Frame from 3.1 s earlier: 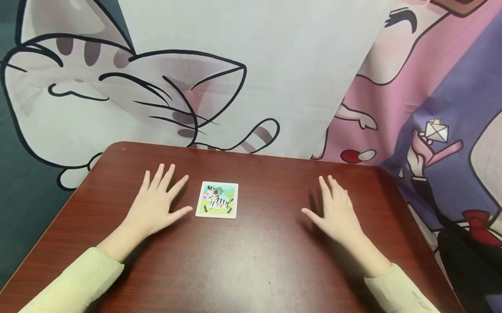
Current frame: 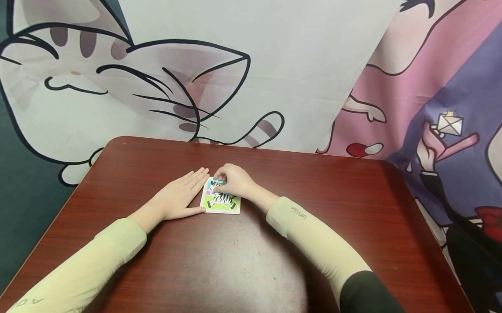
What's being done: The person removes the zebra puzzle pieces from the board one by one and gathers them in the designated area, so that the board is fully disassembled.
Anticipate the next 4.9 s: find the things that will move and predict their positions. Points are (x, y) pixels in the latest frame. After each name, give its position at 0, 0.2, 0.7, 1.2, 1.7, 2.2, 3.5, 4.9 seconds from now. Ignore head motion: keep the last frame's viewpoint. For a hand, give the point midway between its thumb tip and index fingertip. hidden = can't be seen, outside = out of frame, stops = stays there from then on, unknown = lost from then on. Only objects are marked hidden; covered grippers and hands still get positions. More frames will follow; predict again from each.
blue puzzle piece with zebra ears: (214, 183) (214, 183) (214, 183) (215, 182) (218, 179) (244, 172) (262, 182) (262, 185)
right hand: (213, 186) (213, 186) (213, 186) (215, 183) (221, 177) (246, 169) (265, 179) (235, 176)

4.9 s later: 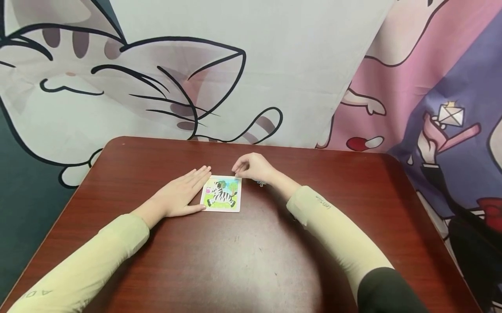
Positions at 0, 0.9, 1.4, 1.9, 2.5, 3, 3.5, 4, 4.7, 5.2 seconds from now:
right hand: (234, 174) (217, 180) (216, 184) (216, 185) (216, 185) (217, 183) (219, 182) (221, 182) (220, 180) (224, 172)

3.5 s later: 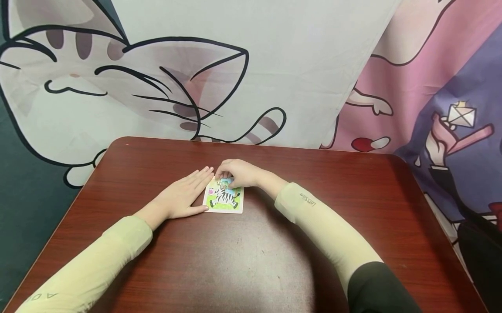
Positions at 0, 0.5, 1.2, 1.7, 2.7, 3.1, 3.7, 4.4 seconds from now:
blue puzzle piece with dark green tree: (224, 182) (225, 183) (225, 181) (227, 175) (273, 171) (285, 176) (286, 180) (285, 180)
right hand: (221, 183) (223, 183) (222, 181) (227, 173) (271, 168) (283, 173) (285, 177) (284, 177)

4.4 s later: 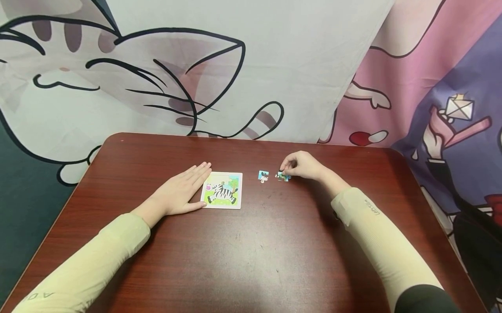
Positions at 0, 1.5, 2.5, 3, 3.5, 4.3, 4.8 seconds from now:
right hand: (282, 172) (241, 174) (227, 179) (228, 181) (227, 182) (231, 181) (232, 180)

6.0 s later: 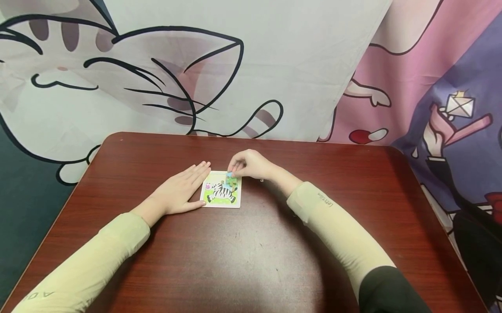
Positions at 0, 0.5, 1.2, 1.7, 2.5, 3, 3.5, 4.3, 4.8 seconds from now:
light green and blue corner puzzle piece: (231, 178) (242, 169) (273, 166) (293, 169) (305, 176) (304, 176) (304, 176) hidden hidden
right hand: (229, 174) (241, 166) (273, 161) (295, 165) (306, 172) (304, 173) (304, 172) (282, 171) (255, 175)

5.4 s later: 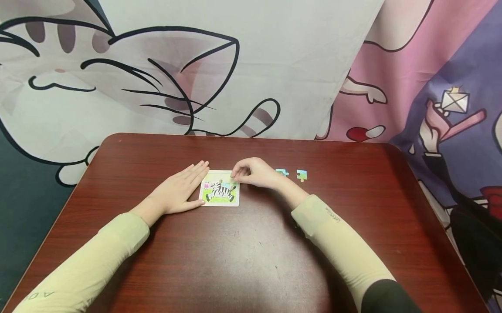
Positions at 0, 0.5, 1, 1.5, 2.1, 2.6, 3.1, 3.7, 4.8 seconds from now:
right hand: (233, 179) (222, 182) (214, 183) (212, 186) stops

